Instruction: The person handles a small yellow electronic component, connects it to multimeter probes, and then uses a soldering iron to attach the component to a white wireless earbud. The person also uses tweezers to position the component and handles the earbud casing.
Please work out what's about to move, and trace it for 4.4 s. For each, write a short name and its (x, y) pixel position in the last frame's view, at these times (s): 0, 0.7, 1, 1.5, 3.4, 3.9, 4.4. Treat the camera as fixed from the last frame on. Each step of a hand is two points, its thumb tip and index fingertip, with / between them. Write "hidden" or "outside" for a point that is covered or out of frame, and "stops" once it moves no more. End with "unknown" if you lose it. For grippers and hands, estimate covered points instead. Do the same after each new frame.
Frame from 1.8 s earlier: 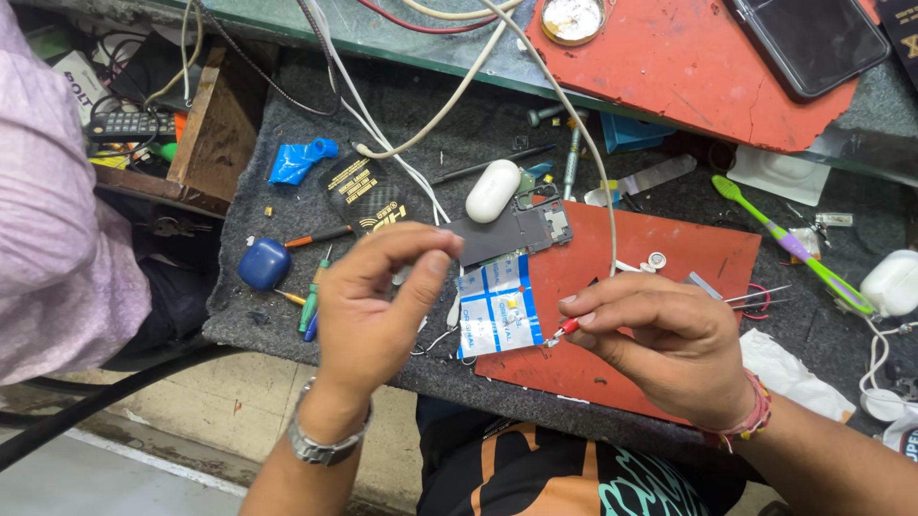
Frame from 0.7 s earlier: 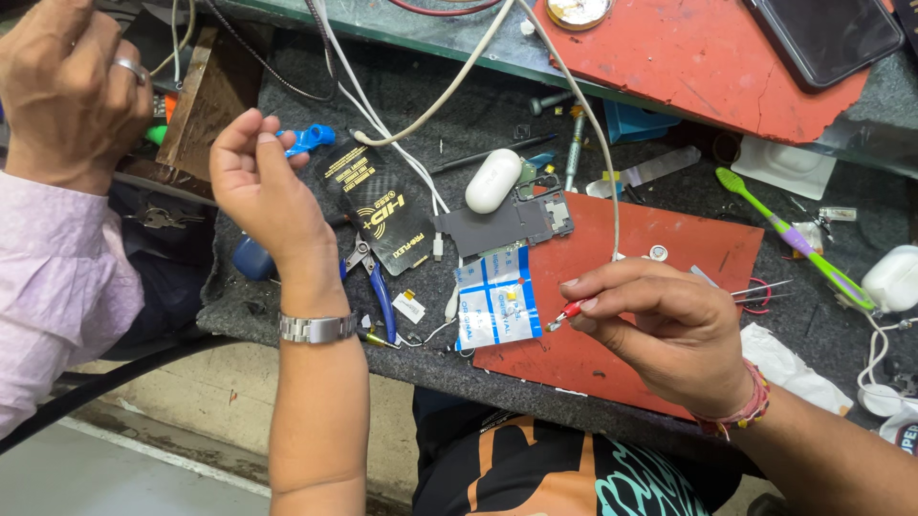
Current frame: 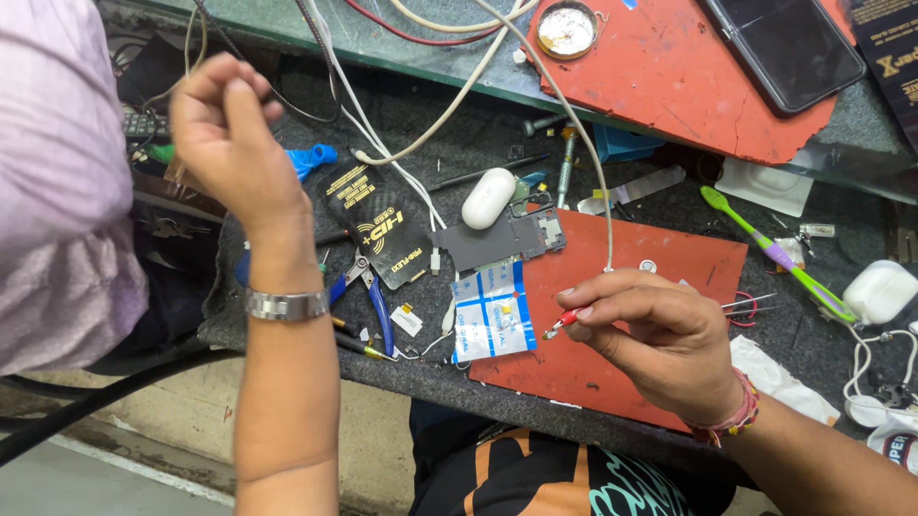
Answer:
small yellow electronic component: (549, 334) (568, 493) (568, 468) (571, 418) (608, 457) (598, 447) (574, 447)
red alligator clip test lead: (568, 318) (571, 465) (573, 443) (576, 394) (611, 431) (601, 422) (578, 424)
left hand: (243, 79)/(239, 66) (292, 27)/outside outside outside/(215, 9) unknown
right hand: (585, 333)/(584, 321) (592, 472)/(592, 467) (591, 452)/(594, 448) (600, 401)/(596, 394) (630, 441)/(633, 438) (622, 430)/(623, 425) (597, 432)/(596, 425)

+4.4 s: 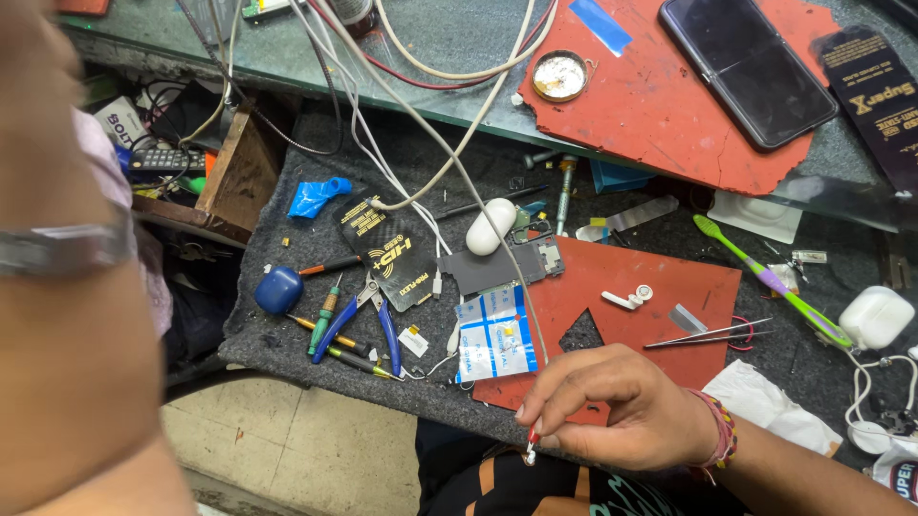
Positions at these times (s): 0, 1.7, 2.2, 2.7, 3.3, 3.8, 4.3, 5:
small yellow electronic component: (529, 457) (516, 396) (516, 397) (517, 396) (537, 353) (536, 345) (526, 345) (539, 346)
red alligator clip test lead: (534, 436) (520, 379) (520, 381) (522, 380) (542, 339) (540, 332) (529, 333) (547, 334)
grey test lead with needle probe: hidden hidden hidden (221, 59) (442, 324) (374, 222) (356, 204) (378, 228)
right hand: (551, 443)/(549, 436) (540, 382)/(534, 379) (538, 384)/(533, 381) (539, 384)/(534, 374) (557, 346)/(545, 334) (556, 338)/(545, 328) (545, 338)/(534, 327) (557, 347)/(549, 336)

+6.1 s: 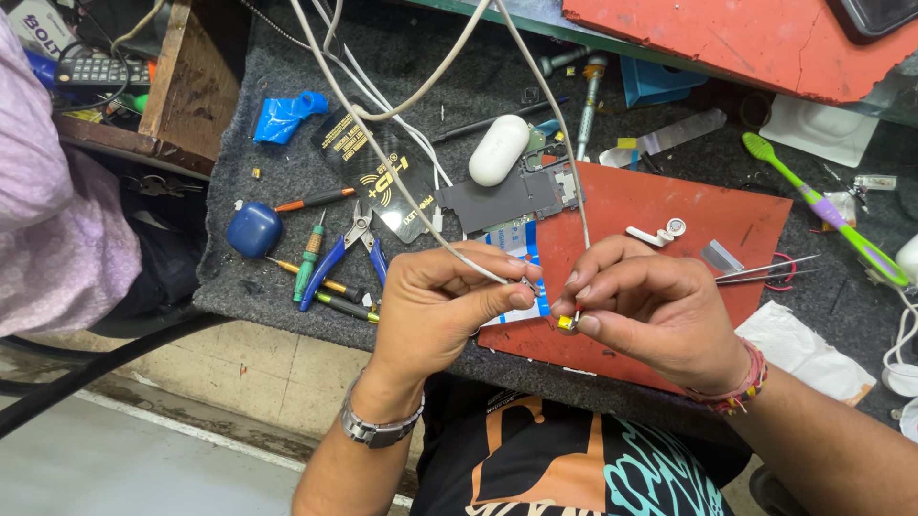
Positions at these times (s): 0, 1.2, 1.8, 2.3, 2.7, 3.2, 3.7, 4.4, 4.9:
small yellow electronic component: (565, 324) (558, 324) (567, 327) (578, 331) (575, 338) (566, 334) (570, 338) (571, 324) (563, 294)
red alligator clip test lead: (578, 310) (571, 310) (577, 312) (591, 322) (592, 331) (582, 324) (584, 325) (583, 312) (585, 288)
grey test lead with needle probe: (505, 282) (524, 314) (527, 313) (535, 306) (533, 312) (527, 307) (507, 297) (462, 268) (465, 282)
left hand: (519, 296)/(517, 273) (540, 327)/(542, 310) (544, 326)/(545, 310) (553, 324)/(549, 305) (549, 326)/(546, 309) (541, 322)/(539, 306) (529, 310)/(524, 293) (491, 282)/(489, 277) (544, 317)/(490, 303)
right hand: (588, 324)/(586, 306) (582, 328)/(580, 309) (587, 330)/(582, 315) (599, 340)/(594, 321) (599, 346)/(593, 325) (587, 340)/(585, 318) (592, 341)/(586, 321) (592, 328)/(596, 316) (602, 307)/(602, 285)

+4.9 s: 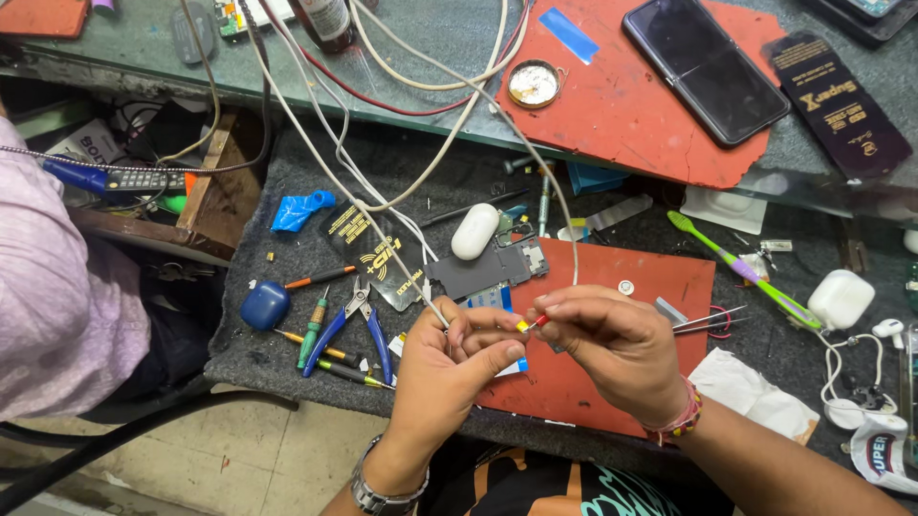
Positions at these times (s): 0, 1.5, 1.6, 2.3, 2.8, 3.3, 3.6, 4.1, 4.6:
small yellow electronic component: (522, 327) (516, 339) (515, 341) (517, 354) (516, 350) (524, 349) (519, 345) hidden hidden
red alligator clip test lead: (539, 321) (527, 332) (527, 334) (524, 343) (524, 342) (532, 329) (531, 323) hidden hidden
grey test lead with needle probe: (443, 321) (434, 355) (433, 356) (442, 361) (444, 361) (453, 352) (456, 345) (453, 329) (486, 292)
left hand: (508, 346)/(464, 338) (507, 351)/(459, 352) (506, 352)/(459, 352) (508, 365)/(462, 361) (508, 361)/(463, 360) (516, 360)/(473, 358) (517, 358)/(479, 350) (500, 364)/(483, 331) (513, 359)/(501, 300)
right hand: (555, 336)/(551, 317) (545, 340)/(533, 325) (546, 340)/(533, 327) (550, 339)/(536, 331) (548, 345)/(529, 334) (545, 344)/(530, 334) (550, 328)/(545, 312) (459, 355)/(441, 323) (511, 343)/(495, 310)

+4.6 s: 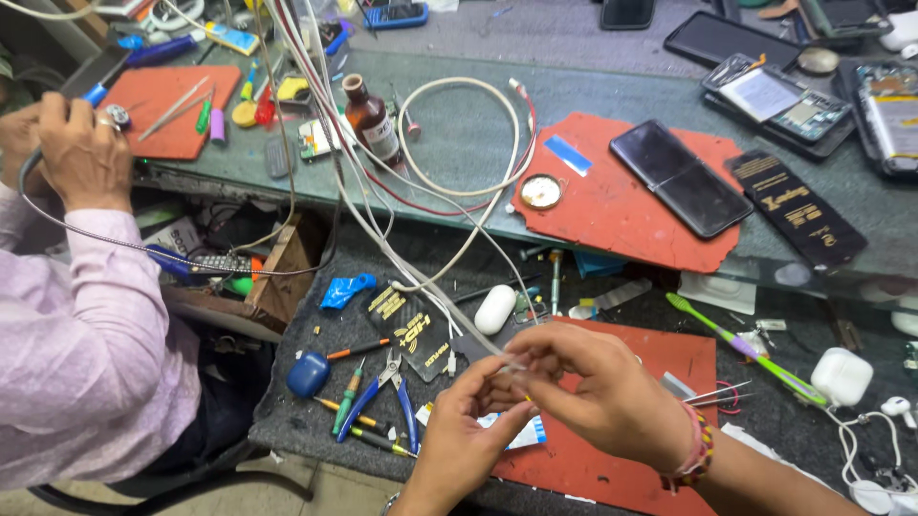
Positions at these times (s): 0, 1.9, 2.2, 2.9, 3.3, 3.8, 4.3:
red alligator clip test lead: hidden (393, 280) (432, 305) hidden hidden (486, 309) (493, 320)
grey test lead with needle probe: (508, 363) (168, 239) (168, 239) (223, 270) (215, 251) (491, 292) (487, 315)
left hand: (530, 409)/(519, 358) (399, 290)/(404, 275) (429, 330)/(434, 315) (474, 352)/(477, 332) (472, 342)/(476, 330) (477, 337)/(478, 319) (484, 346)/(486, 327)

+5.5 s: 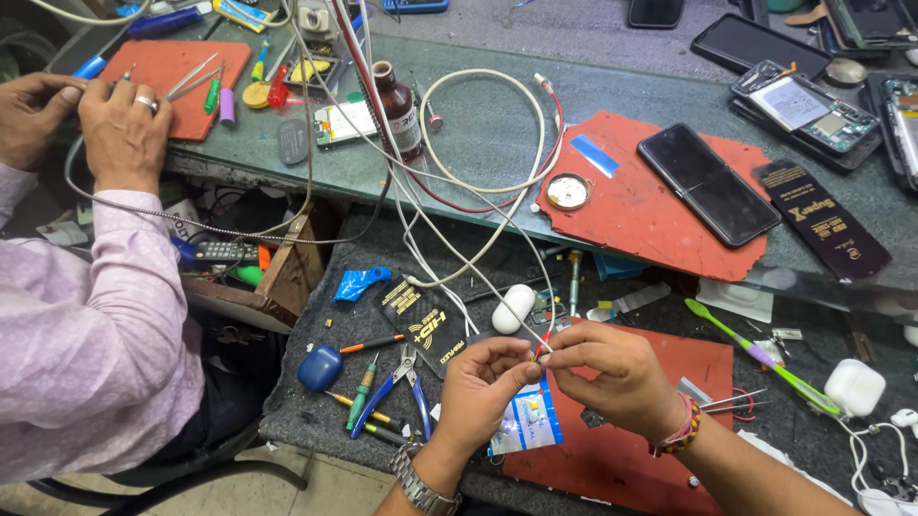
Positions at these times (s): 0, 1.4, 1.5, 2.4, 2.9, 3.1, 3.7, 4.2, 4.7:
red alligator clip test lead: (544, 345) (540, 343) (539, 342) (537, 336) (536, 340) (532, 339) (539, 335) (531, 329) (541, 333)
grey test lead with needle probe: (549, 351) (556, 346) (555, 347) (551, 346) (543, 350) (543, 350) (566, 315) (533, 311) (544, 313)
right hand: (553, 375)/(549, 362) (559, 369)/(562, 359) (555, 365)/(564, 357) (552, 362)/(568, 358) (548, 363)/(561, 357) (546, 363)/(560, 359) (584, 333)/(577, 333) (546, 328)/(527, 336) (551, 332)/(534, 336)

